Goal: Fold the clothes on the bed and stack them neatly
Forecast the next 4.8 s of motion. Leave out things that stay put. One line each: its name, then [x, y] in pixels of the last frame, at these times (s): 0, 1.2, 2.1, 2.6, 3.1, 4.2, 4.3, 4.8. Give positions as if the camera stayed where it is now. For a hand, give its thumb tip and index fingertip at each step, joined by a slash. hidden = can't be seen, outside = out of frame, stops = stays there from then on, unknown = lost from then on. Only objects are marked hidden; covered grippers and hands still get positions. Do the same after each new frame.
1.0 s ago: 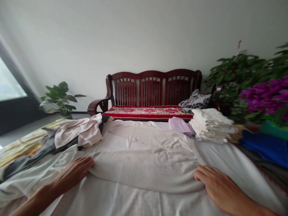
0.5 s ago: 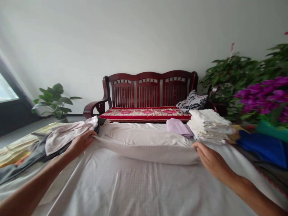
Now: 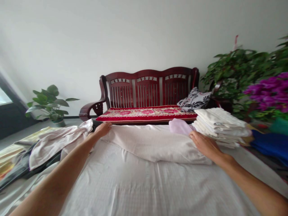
white ribbed pants: [152, 144] [154, 145] [156, 156] [151, 157] [150, 156] [147, 156] [148, 155] [155, 158]
left hand: [110, 127]/[112, 127] [108, 131]/[111, 131] [104, 139]/[107, 135] [136, 150]/[134, 140] [99, 146]/[99, 139] [146, 153]/[150, 150] [155, 161]/[157, 151] [152, 174]/[153, 157]
right hand: [192, 136]/[190, 137] [189, 142]/[189, 141] unknown

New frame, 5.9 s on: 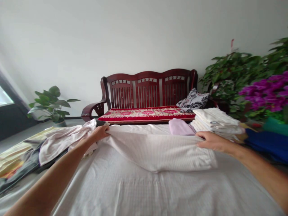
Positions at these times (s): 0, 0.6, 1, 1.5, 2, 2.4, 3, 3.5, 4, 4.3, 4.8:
left hand: [108, 134]/[108, 132] [100, 147]/[107, 145] [96, 148]/[104, 147] [116, 156]/[122, 153] [118, 143]/[123, 143] [146, 134]/[146, 135] [160, 136]/[159, 136] [144, 137]/[147, 136] [145, 154]/[145, 144] [121, 148]/[120, 140] [115, 146]/[117, 141]
right hand: [198, 144]/[199, 143] [218, 166]/[206, 162] [221, 169]/[204, 163] [192, 163]/[190, 165] [185, 150]/[185, 153] [179, 143]/[181, 145] [180, 149]/[179, 141] [183, 150]/[183, 142] [170, 162]/[167, 150] [171, 161]/[168, 149] [184, 153]/[180, 147]

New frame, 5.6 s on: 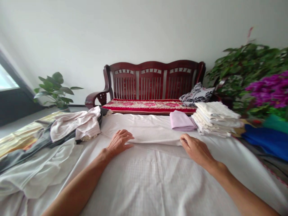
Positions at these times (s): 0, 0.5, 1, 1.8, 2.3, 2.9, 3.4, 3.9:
left hand: [133, 144]/[134, 139] [132, 141]/[133, 139] [123, 138]/[129, 138] [121, 140]/[128, 138] [128, 143]/[131, 141] [137, 138]/[138, 140] [139, 132]/[141, 133] [141, 136]/[141, 128]
right hand: [183, 140]/[181, 141] [182, 147]/[177, 142] [189, 149]/[182, 152] [192, 151]/[183, 151] [205, 157]/[193, 155] [175, 145]/[168, 140] [165, 136]/[162, 131] [162, 136]/[162, 129]

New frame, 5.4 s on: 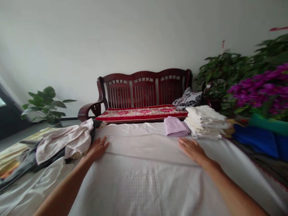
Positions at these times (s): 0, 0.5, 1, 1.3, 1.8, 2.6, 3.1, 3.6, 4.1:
white ribbed pants: [148, 147] [147, 148] [147, 147] [150, 147] [157, 149] [159, 148] [158, 147] [158, 146] [163, 146]
left hand: [107, 144]/[107, 139] [102, 142]/[102, 140] [106, 138]/[104, 137] [123, 132]/[120, 129] [143, 154]/[145, 147] [148, 149]/[148, 149] [147, 143]/[150, 141] [144, 151]/[149, 143] [135, 153]/[141, 143]
right hand: [181, 143]/[177, 139] [180, 146]/[179, 139] [182, 145]/[180, 141] [177, 142]/[172, 139] [164, 151]/[160, 144] [165, 153]/[159, 148] [163, 142]/[160, 140] [158, 139]/[156, 136] [175, 136]/[172, 131]

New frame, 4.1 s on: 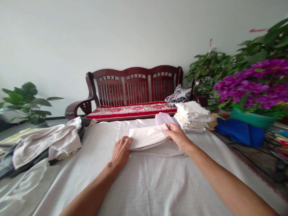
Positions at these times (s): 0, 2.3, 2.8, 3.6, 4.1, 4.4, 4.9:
white ribbed pants: [153, 141] [131, 142] stops
left hand: [125, 150]/[132, 139] [109, 141]/[107, 136] [119, 145]/[121, 138] [120, 143]/[120, 135] [117, 146]/[117, 137] [113, 145]/[114, 138] [108, 144]/[111, 139]

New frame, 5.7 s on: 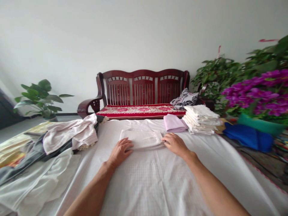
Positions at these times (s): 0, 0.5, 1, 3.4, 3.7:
white ribbed pants: [141, 139] [142, 140] [142, 139] [148, 138] [149, 137]
left hand: [130, 150]/[133, 146] [125, 150]/[132, 147] [125, 150]/[132, 147] [144, 126]/[142, 126] [149, 127]/[148, 127]
right hand: [167, 141]/[161, 141] [166, 139]/[162, 138] [167, 139]/[162, 139] [149, 125]/[143, 126] [154, 123]/[147, 128]

